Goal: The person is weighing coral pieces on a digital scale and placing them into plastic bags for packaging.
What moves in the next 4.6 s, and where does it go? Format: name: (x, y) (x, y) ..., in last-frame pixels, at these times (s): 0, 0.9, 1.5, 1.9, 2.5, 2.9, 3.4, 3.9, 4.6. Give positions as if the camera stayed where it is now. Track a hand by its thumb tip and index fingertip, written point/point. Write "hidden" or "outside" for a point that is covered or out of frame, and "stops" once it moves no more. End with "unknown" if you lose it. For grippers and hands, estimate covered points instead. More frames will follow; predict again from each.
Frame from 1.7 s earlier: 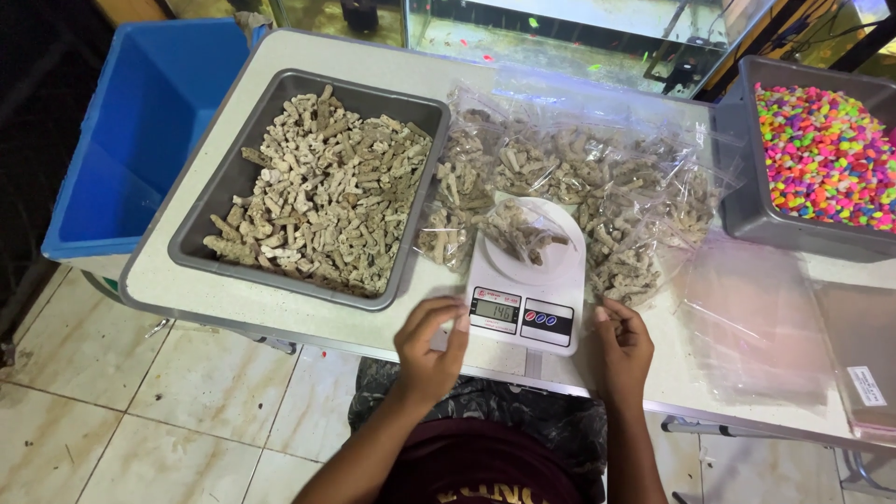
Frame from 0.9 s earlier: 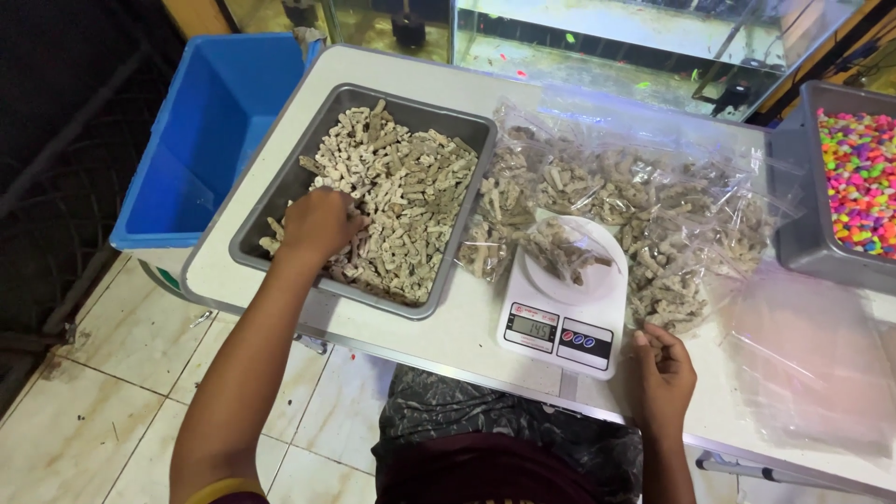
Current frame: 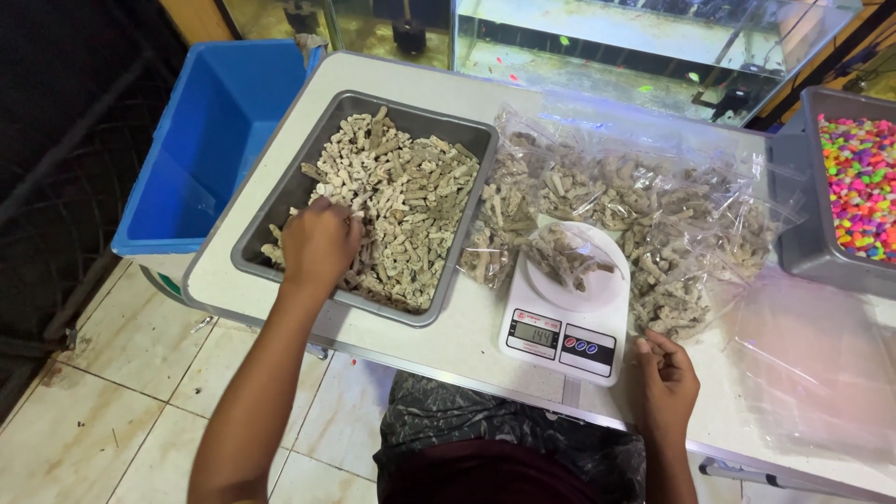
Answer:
small grey-beige coral piece: hidden (570, 381) (589, 270) hidden hidden hidden hidden hidden hidden
left hand: (352, 219)/(345, 229) (546, 384)/(551, 375) (513, 348)/(515, 336) (514, 351)/(515, 337) (511, 348)/(514, 333) (442, 291)/(444, 298) (394, 205)/(370, 221) (379, 191)/(379, 202) (551, 375)/(550, 371)
right hand: (643, 345)/(646, 334) (592, 384)/(597, 377) (593, 268)/(604, 266) (627, 304)/(616, 289) (664, 357)/(654, 346) (662, 355)/(653, 347) (662, 353)/(654, 345) (662, 353)/(655, 347) (556, 397)/(556, 379)

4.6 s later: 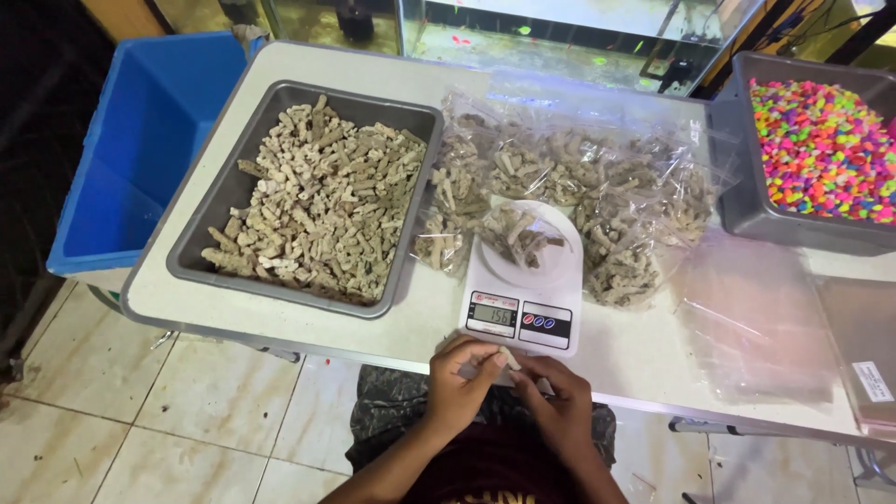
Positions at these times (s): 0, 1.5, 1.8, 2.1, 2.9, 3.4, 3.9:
left hand: (505, 355)/(505, 351) (455, 319)/(444, 306) (458, 321)/(447, 304) (467, 333)/(455, 307) (325, 179)/(324, 177) (316, 179)/(326, 171) (454, 327)/(463, 303)
right hand: (514, 376)/(513, 358) (605, 326)/(604, 319) (601, 326)/(601, 315) (599, 324)/(599, 313) (600, 321)/(600, 315) (597, 321)/(596, 313) (529, 360)/(534, 326)

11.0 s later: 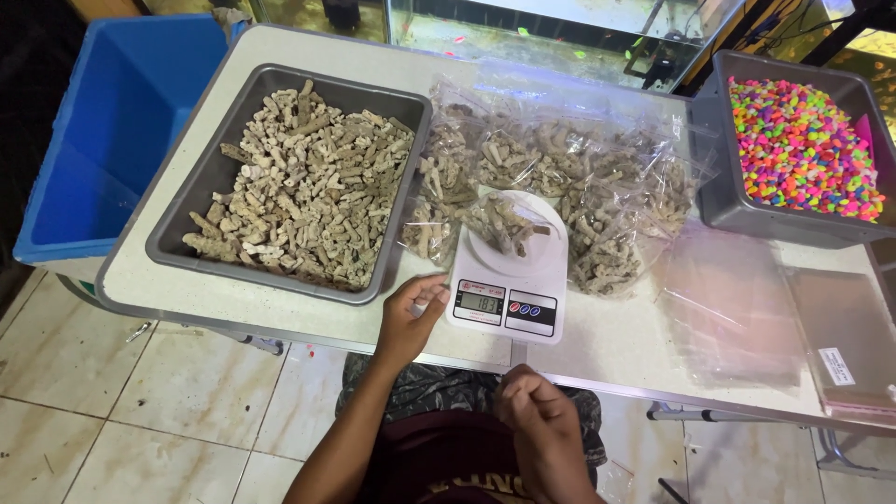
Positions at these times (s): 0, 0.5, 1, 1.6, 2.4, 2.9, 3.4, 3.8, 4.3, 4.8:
knobbly beige coral piece: hidden hidden hidden hidden hidden hidden (402, 276) (501, 349) (534, 317) (533, 238)
left hand: (445, 296)/(446, 278) (445, 296)/(446, 279) (449, 296)/(450, 278) (456, 307)/(457, 294) (274, 221)/(280, 198) (245, 201)/(251, 191) (375, 283)/(385, 269) (486, 341)/(492, 329) (474, 321)/(477, 309) (457, 303)/(456, 292)
right hand: (511, 394)/(506, 408) (523, 390)/(507, 401) (610, 467)/(614, 463) (597, 300)/(593, 317) (581, 300)/(579, 310) (578, 301)/(576, 310) (569, 325)/(566, 332) (516, 364)/(517, 352) (549, 336)/(554, 331) (535, 250)/(546, 248)

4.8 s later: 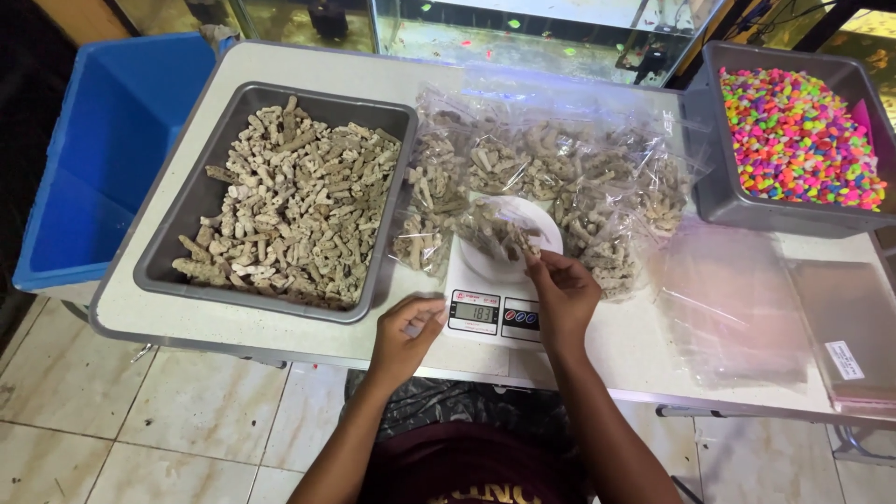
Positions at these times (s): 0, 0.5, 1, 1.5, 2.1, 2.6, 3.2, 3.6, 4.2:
clear plastic bag of coral pieces: (493, 231) (493, 231) (493, 231) (493, 231) (497, 235) (510, 249) (515, 244) (514, 244) (518, 257)
knobbly beige coral piece: (524, 245) (509, 256) hidden hidden hidden hidden hidden hidden hidden
left hand: (449, 315)/(448, 304) (449, 315)/(447, 304) (450, 314)/(447, 302) (449, 314)/(446, 303) (493, 270)/(485, 276) (491, 227)/(489, 240) (519, 261)/(491, 235) (517, 276)/(502, 226) (525, 292)/(514, 239)
right hand: (527, 258)/(538, 254) (515, 267)/(522, 256) (569, 274)/(572, 274) (582, 290)/(577, 293) (543, 250)/(548, 259) (556, 225)/(556, 238) (560, 237)/(561, 254) (558, 242)/(564, 229) (504, 294)/(528, 231)

